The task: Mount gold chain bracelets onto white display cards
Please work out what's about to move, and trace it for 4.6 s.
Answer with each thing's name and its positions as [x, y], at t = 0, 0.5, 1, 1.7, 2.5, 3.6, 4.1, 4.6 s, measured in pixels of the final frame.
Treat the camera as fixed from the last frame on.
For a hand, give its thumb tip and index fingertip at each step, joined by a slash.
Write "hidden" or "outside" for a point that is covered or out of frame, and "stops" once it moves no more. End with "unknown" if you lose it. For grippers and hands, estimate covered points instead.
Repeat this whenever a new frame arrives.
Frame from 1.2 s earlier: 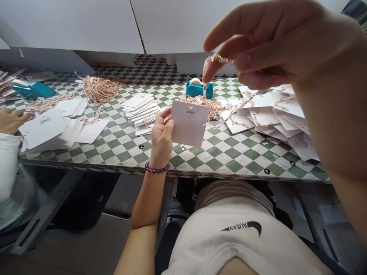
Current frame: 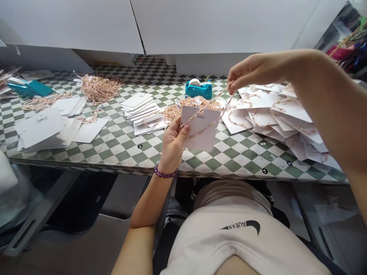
white display card: [200, 128] [206, 136] [210, 134] [212, 136] [215, 138] [228, 167] [234, 164] [238, 164]
gold and pink beaded chain: [208, 121] [222, 113] [215, 114] [219, 121] [217, 142] [227, 168] [232, 169] [233, 172]
left hand: [191, 125]/[190, 114] [190, 125]/[200, 118] [196, 130]/[203, 122] [201, 137]/[204, 126] [211, 136]/[209, 125] [220, 144]/[217, 134] [218, 144]/[217, 133] [220, 145]/[217, 136]
right hand: [229, 89]/[229, 94] [216, 57]/[212, 61] [204, 59]/[202, 66] [214, 75]/[201, 66] [220, 86]/[217, 85] [228, 161]/[231, 150] [239, 159]/[245, 148] [240, 164]/[251, 152]

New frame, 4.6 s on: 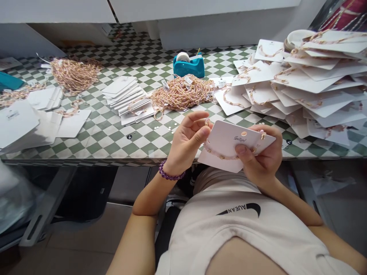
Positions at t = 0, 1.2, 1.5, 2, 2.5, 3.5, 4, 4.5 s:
white display card: [232, 147] [239, 149] [241, 150] [237, 141] [215, 121] [202, 117] [207, 119] [209, 125]
gold and pink beaded chain: [227, 156] [231, 157] [232, 159] [233, 152] [225, 144] [211, 139] [212, 134] [214, 138]
left hand: [211, 126]/[209, 117] [214, 135]/[216, 112] [215, 139]/[220, 130] [223, 140]/[223, 142] [203, 121]/[207, 115] [186, 118]/[193, 111] [190, 120]/[197, 114] [191, 119]/[198, 113]
right hand: [235, 147]/[247, 132] [239, 151]/[257, 136] [241, 151]/[258, 136] [238, 139]/[249, 124] [257, 123]/[256, 115] [236, 136]/[232, 131] [233, 117]/[232, 119] [232, 124]/[230, 127]

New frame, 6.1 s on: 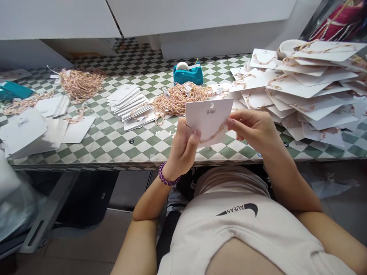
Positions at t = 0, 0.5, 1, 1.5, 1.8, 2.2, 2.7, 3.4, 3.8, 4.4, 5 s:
white display card: [209, 122] [232, 115] [255, 92] [223, 123] [209, 141] [198, 141] [205, 146] [212, 151] [212, 151] [210, 150] [206, 149]
gold and pink beaded chain: [213, 136] [221, 126] [223, 114] [219, 137] [208, 148] [199, 146] [207, 144] [211, 150] [210, 148] [209, 149] [206, 149]
left hand: [198, 130]/[199, 127] [204, 150]/[204, 111] [198, 131]/[197, 115] [206, 147]/[216, 147] [205, 137]/[211, 140] [193, 134]/[195, 117] [198, 135]/[195, 125] [214, 159]/[219, 130] [212, 156]/[212, 138] [209, 150]/[207, 146] [192, 143]/[186, 136]
right hand: [224, 122]/[223, 124] [248, 108]/[251, 126] [256, 112]/[283, 74] [230, 119]/[228, 105] [207, 131]/[203, 114] [203, 154]/[206, 143] [216, 149]/[217, 149] [222, 150]/[216, 151] [223, 149]/[216, 152] [217, 152]/[213, 147] [215, 150]/[210, 149]

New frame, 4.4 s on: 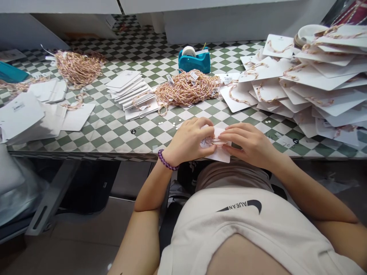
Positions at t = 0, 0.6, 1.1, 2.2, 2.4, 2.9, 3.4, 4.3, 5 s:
left hand: [214, 144]/[212, 139] [197, 136]/[190, 128] [188, 128]/[188, 130] [229, 142]/[245, 136] [231, 142]/[238, 131] [212, 142]/[211, 138] [212, 145]/[212, 138] [213, 143]/[211, 141] [211, 142]/[212, 142]

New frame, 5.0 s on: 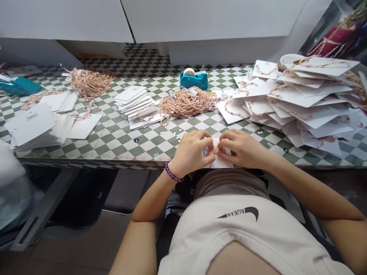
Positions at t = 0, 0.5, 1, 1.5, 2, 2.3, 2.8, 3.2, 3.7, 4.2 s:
strip of clear tape: hidden hidden hidden [199, 70] [198, 69] [198, 70] [199, 71] [202, 73] [205, 79] [205, 80]
right hand: [219, 152]/[221, 151] [198, 68]/[202, 70] [196, 71]/[200, 73] [199, 66]/[200, 71] [201, 65]/[199, 70] [201, 63]/[200, 70] [203, 68]/[202, 73] [203, 68]/[202, 75] [204, 77]/[203, 80] [204, 83]/[206, 83]

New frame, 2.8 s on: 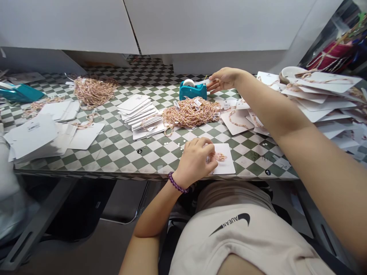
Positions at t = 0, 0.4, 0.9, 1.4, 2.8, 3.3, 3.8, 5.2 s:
strip of clear tape: [202, 82] [206, 83] [208, 89] [209, 90] [219, 119] [219, 158] [219, 160] hidden
right hand: [207, 79]/[205, 83] [207, 78]/[205, 85] [207, 86]/[206, 90] [208, 93]/[209, 93] [220, 109]/[227, 105] [221, 161]/[234, 157] [223, 165]/[230, 164] [220, 161]/[220, 161]

